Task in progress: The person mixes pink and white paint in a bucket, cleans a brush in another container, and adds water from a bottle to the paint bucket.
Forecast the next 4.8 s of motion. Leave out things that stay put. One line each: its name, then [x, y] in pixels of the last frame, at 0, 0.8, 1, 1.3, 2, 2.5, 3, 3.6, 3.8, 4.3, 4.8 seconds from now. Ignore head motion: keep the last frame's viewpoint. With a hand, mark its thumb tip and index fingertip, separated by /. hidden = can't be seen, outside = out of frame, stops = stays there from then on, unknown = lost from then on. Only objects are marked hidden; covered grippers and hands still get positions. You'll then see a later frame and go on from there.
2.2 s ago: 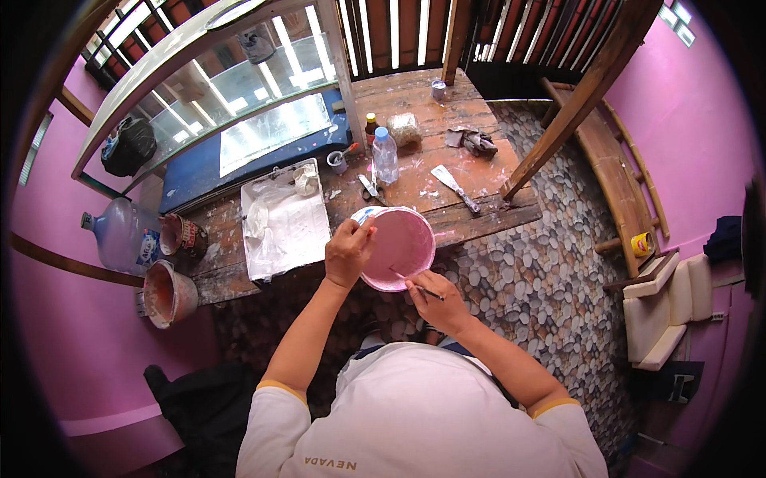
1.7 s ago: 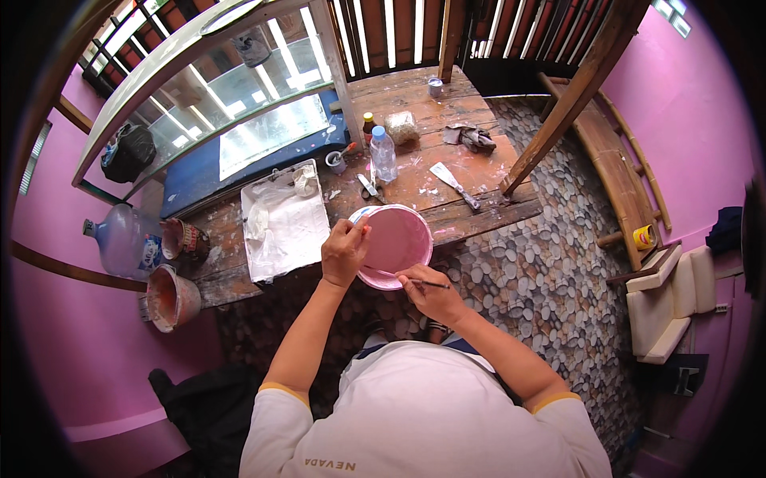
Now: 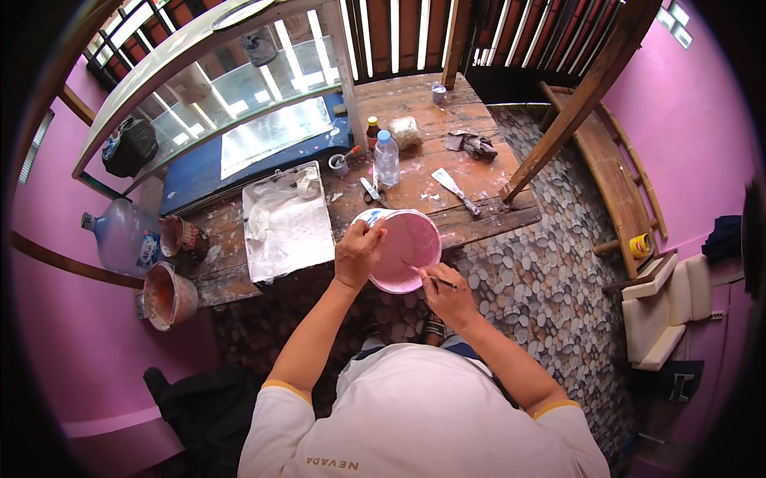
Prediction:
white bucket of pink paint: [401, 251] [399, 251] [399, 250] [394, 250] [380, 249] [381, 247] [378, 236] stops
thin dark-handled paintbrush: [427, 275] [430, 263] [422, 276] [407, 274] [390, 276] [402, 252] [400, 242] [388, 249] [389, 244] [390, 242] [392, 249]
wide red-handled paintbrush: hidden hidden hidden hidden [346, 236] [353, 232] [353, 217] stops
left hand: [384, 234]/[385, 221] [380, 235]/[379, 222] [379, 235]/[379, 222] [372, 235]/[372, 221] [351, 238]/[348, 223] [357, 231]/[353, 217] [355, 214]/[349, 207] [357, 224]/[353, 219] stops
right hand: [423, 275]/[423, 272] [426, 268]/[426, 264] [419, 277]/[419, 274] [409, 274]/[407, 270] [392, 274]/[389, 268] [400, 261]/[399, 256] [393, 249]/[393, 247] stops

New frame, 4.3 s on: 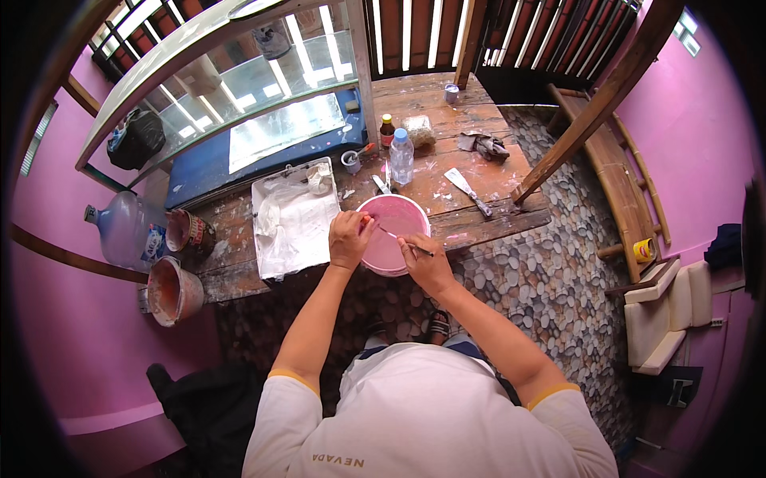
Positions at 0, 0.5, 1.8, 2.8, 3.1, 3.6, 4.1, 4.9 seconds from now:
thin dark-handled paintbrush: [405, 241] [406, 248] [446, 237] [424, 241] [423, 247] [428, 247] [424, 247] [413, 251]
left hand: [372, 222]/[367, 217] [372, 219]/[367, 213] [377, 218]/[374, 209] [379, 213]/[378, 202] [382, 215]/[380, 204] unknown
right hand: [400, 246]/[399, 244] [402, 249]/[402, 247] [440, 236]/[442, 236] [420, 246]/[417, 237] [413, 253]/[412, 247] [423, 247]/[424, 246] [417, 250]/[418, 248] [409, 252]/[408, 248]

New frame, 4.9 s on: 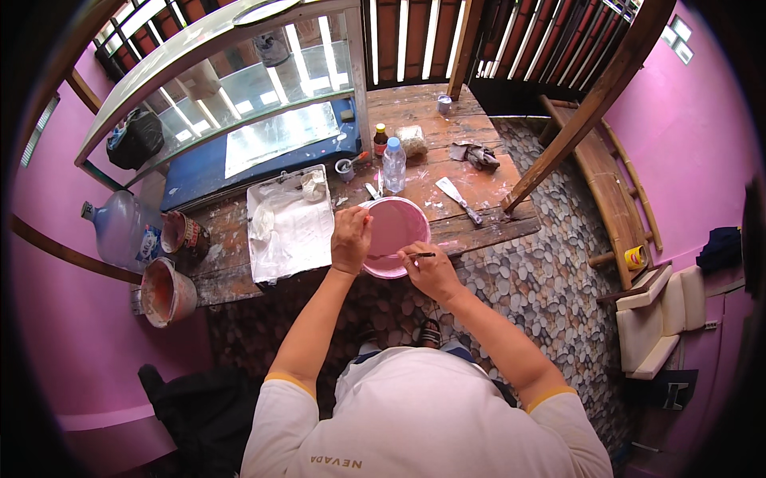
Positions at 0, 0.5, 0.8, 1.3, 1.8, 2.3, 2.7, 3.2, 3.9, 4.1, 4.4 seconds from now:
white bucket of pink paint: [393, 238] [392, 236] [391, 236] [384, 230] [374, 220] [373, 219] stops
thin dark-handled paintbrush: [405, 256] [423, 241] [417, 247] [422, 235] [418, 227] [414, 213] [415, 212] [408, 209] [388, 234] [387, 238] [399, 233]
wide red-handled paintbrush: hidden hidden hidden [358, 213] [345, 206] [349, 203] [355, 208] [353, 208] [347, 211] stops
right hand: [400, 256]/[400, 253] [415, 243]/[417, 242] [408, 250]/[409, 250] [415, 233]/[417, 233] [410, 223]/[414, 223] [405, 212]/[411, 213] [408, 210]/[413, 212] [405, 208]/[407, 208] [389, 241]/[387, 236] [388, 246]/[385, 241] [397, 238]/[395, 234]

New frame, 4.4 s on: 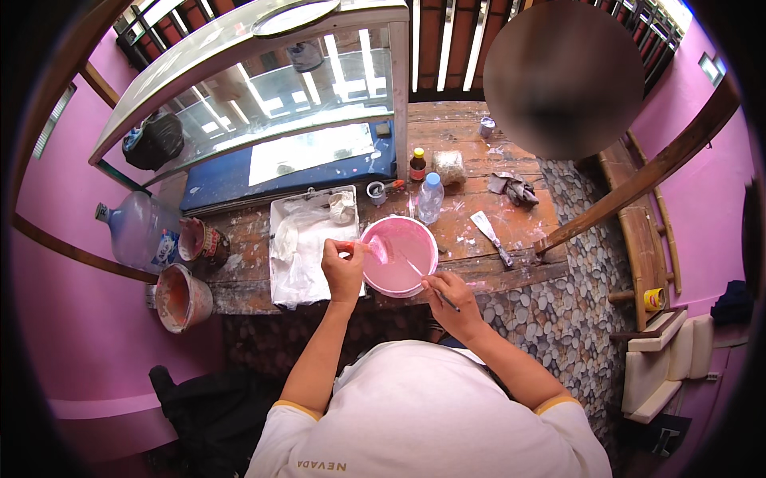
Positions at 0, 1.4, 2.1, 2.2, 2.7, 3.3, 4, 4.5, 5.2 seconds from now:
thin dark-handled paintbrush: [429, 282] [441, 287] [451, 276] [455, 275] [447, 270] [458, 260] [442, 285] [438, 288] [431, 273]
wide red-handled paintbrush: [370, 247] [383, 275] [381, 277] [378, 274] [378, 275] [369, 269] [371, 255] [374, 253] [378, 251]
left hand: [360, 240]/[349, 248] [376, 306]/[379, 302] [372, 303]/[370, 300] [370, 302]/[368, 299] [373, 301]/[370, 297] [362, 281]/[352, 280] [361, 262]/[351, 265] [364, 259]/[353, 261] [369, 259]/[358, 262]
right hand: [426, 287]/[424, 282] [437, 288]/[434, 283] [448, 275]/[449, 272] [450, 273]/[451, 270] [441, 269]/[441, 265] [457, 258]/[456, 257] [436, 284]/[436, 278] [432, 285]/[432, 281] [425, 272]/[425, 268]

